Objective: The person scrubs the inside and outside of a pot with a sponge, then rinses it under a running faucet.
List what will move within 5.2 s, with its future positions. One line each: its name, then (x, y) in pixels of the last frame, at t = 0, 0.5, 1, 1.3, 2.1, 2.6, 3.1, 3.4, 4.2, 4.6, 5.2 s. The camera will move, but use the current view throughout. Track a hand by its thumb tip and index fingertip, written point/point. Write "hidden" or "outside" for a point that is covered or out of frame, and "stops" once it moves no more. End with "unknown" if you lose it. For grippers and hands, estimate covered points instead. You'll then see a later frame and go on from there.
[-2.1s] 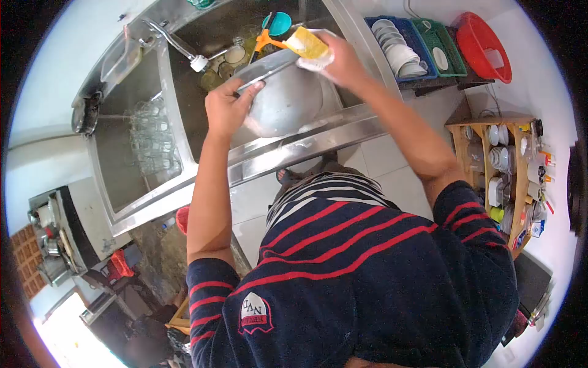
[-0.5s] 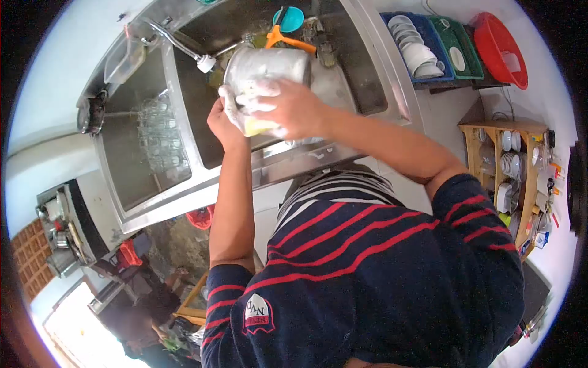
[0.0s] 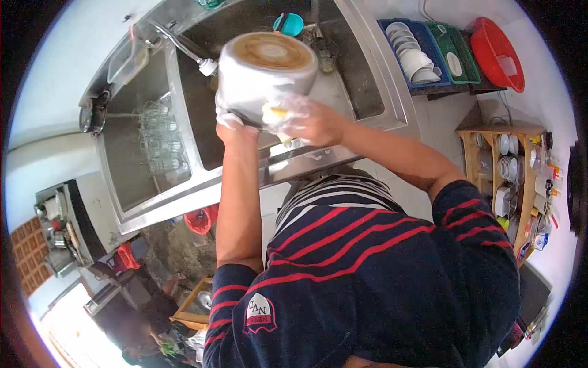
large aluminium pot: (267, 76) (280, 87) (253, 79) (244, 52) (257, 94) (254, 95) (242, 96) (251, 81) (244, 88) (251, 80) (234, 74)
yellow sponge: (279, 118) (257, 82) (298, 83) (258, 72) (240, 35) (283, 28) (280, 33) (233, 123) (243, 142) (228, 126) (312, 25)
left hand: (222, 95)/(231, 83) (220, 103)/(238, 92) (206, 108)/(217, 93) (227, 92)/(235, 75) (191, 91)/(210, 90) (183, 110)/(197, 105) (174, 118)/(188, 107) (198, 101)/(210, 109) (191, 96)/(208, 103) (183, 106)/(198, 92) (173, 119)/(188, 101)
right hand: (292, 126)/(276, 124) (261, 89)/(249, 61) (295, 92)/(286, 72) (260, 94)/(255, 64) (248, 47)/(238, 38) (280, 27)/(268, 27) (278, 50)/(272, 42) (250, 137)/(226, 121) (263, 140)/(239, 132) (257, 127)/(236, 112) (303, 30)/(295, 19)

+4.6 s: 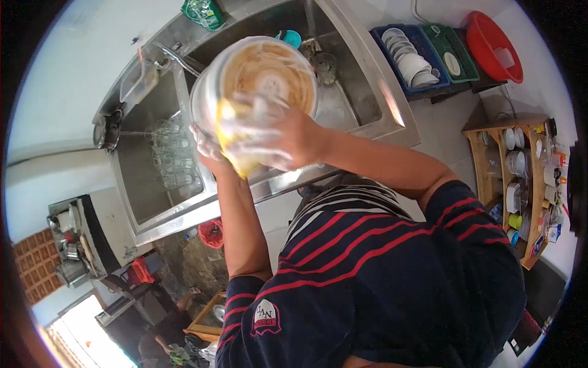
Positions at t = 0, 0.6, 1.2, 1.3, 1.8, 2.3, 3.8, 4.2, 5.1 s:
large aluminium pot: (254, 97) (238, 92) (230, 99) (233, 94) (247, 96) (258, 109) (248, 108) (261, 119) (263, 113)
yellow sponge: (233, 138) (302, 42) (278, 57) (238, 118) (232, 136) (218, 103) (272, 74) (237, 95) (268, 50)
left hand: (193, 123)/(206, 109) (184, 135)/(197, 118) (172, 122)/(195, 114) (173, 119)/(195, 113) (193, 116)/(208, 129) (204, 117)/(211, 115) (200, 105)/(213, 111) (214, 105)/(223, 111) (191, 114)/(209, 114)
right hand: (260, 138)/(239, 125) (294, 47)/(287, 37) (274, 77)/(270, 54) (257, 133)/(238, 112) (251, 148)/(226, 138) (242, 112)/(217, 99) (274, 91)/(269, 67) (254, 102)/(230, 79) (274, 55)/(264, 47)

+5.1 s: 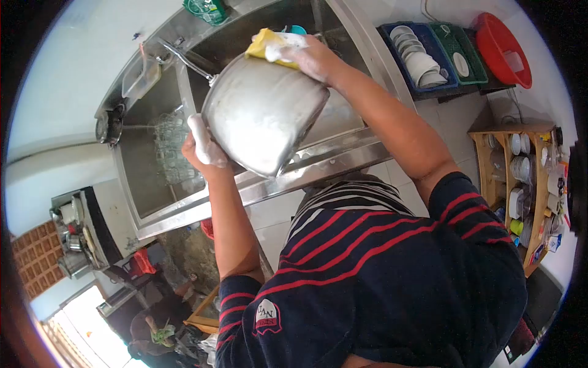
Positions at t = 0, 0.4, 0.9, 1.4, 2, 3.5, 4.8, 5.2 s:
large aluminium pot: (265, 114) (257, 100) (256, 93) (266, 118) (279, 132) (259, 107) (301, 106) (290, 107)
yellow sponge: (271, 48) (308, 47) (289, 95) (226, 102) (256, 55) (285, 163) (301, 137) (306, 136)
left hand: (191, 115)/(210, 114) (188, 123)/(209, 99) (192, 115)/(210, 100) (211, 107)/(226, 111) (197, 104)/(214, 113) (226, 152)/(243, 140) (287, 130)/(273, 121) (268, 127)/(259, 121)
right hand: (277, 54)/(266, 45) (308, 55)/(300, 44) (300, 112)/(288, 100) (252, 113)/(222, 111) (258, 66)/(257, 40) (296, 155)/(278, 146) (308, 140)/(309, 136) (306, 132)/(318, 128)

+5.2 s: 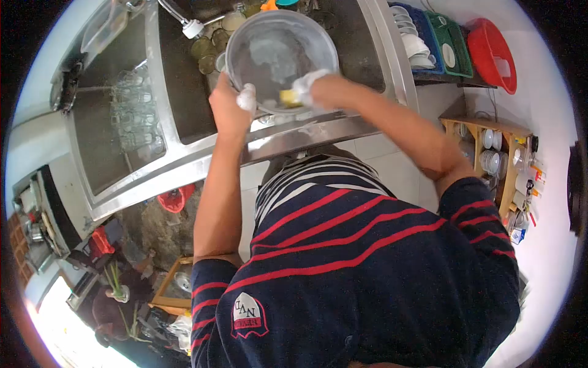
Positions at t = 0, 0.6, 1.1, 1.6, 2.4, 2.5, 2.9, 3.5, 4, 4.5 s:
large aluminium pot: (281, 61) (289, 57) (288, 62) (300, 62) (317, 59) (308, 61) (321, 57) (317, 58) (275, 66) (250, 70)
yellow sponge: (290, 97) (287, 101) (307, 96) (311, 97) (300, 91) (322, 95) (315, 95) (273, 58) (263, 56) (144, 22)
left hand: (251, 81)/(240, 73) (254, 54)/(244, 35) (253, 74)/(240, 57) (269, 78)/(253, 67) (286, 81)/(270, 69) (272, 78)/(261, 66) (289, 76)/(278, 61) (279, 74)/(271, 57) (238, 80)/(232, 64) (230, 78)/(224, 62)
right hand: (292, 92)/(304, 90) (307, 96)/(307, 94) (317, 92)/(317, 91) (323, 93)/(319, 94) (317, 95)/(317, 96) (329, 90)/(330, 91) (336, 93)/(334, 91) (279, 62)/(274, 50) (263, 68)/(258, 62) (153, 19)/(154, 8)

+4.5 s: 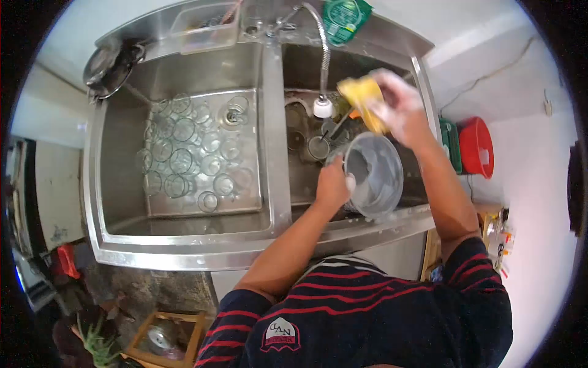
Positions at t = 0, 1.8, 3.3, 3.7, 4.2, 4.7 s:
large aluminium pot: (369, 175) hidden (205, 151) (212, 151) stops
yellow sponge: (364, 101) hidden (202, 36) stops
flexible faucet with white spray head: (325, 63) (325, 63) (218, 69) (232, 78) stops

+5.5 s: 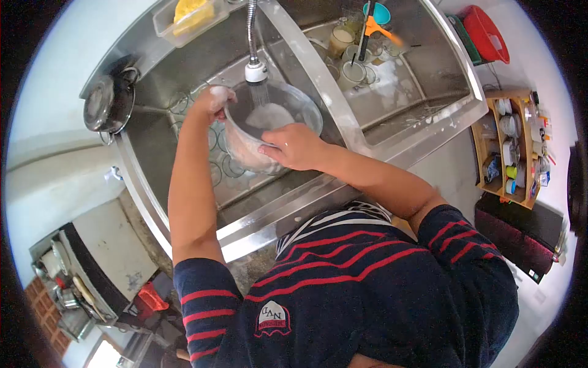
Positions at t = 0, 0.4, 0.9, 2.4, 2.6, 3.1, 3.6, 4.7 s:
large aluminium pot: (272, 124) (258, 118) (252, 116) (261, 139) (271, 135) (277, 132) (278, 137) (278, 153)
left hand: (233, 93)/(234, 95) (229, 103)/(226, 95) (219, 110)/(214, 95) (221, 110)/(221, 105) (240, 110)/(237, 104) (272, 97)/(267, 93) (268, 91)/(268, 86) (234, 135)/(228, 133)
right hand: (262, 149)/(271, 143) (266, 131)/(268, 124) (266, 124)/(251, 111) (258, 145)/(279, 134) (249, 148)/(268, 140) (238, 147)/(244, 142) (248, 130)/(259, 129) (273, 135)/(275, 127)

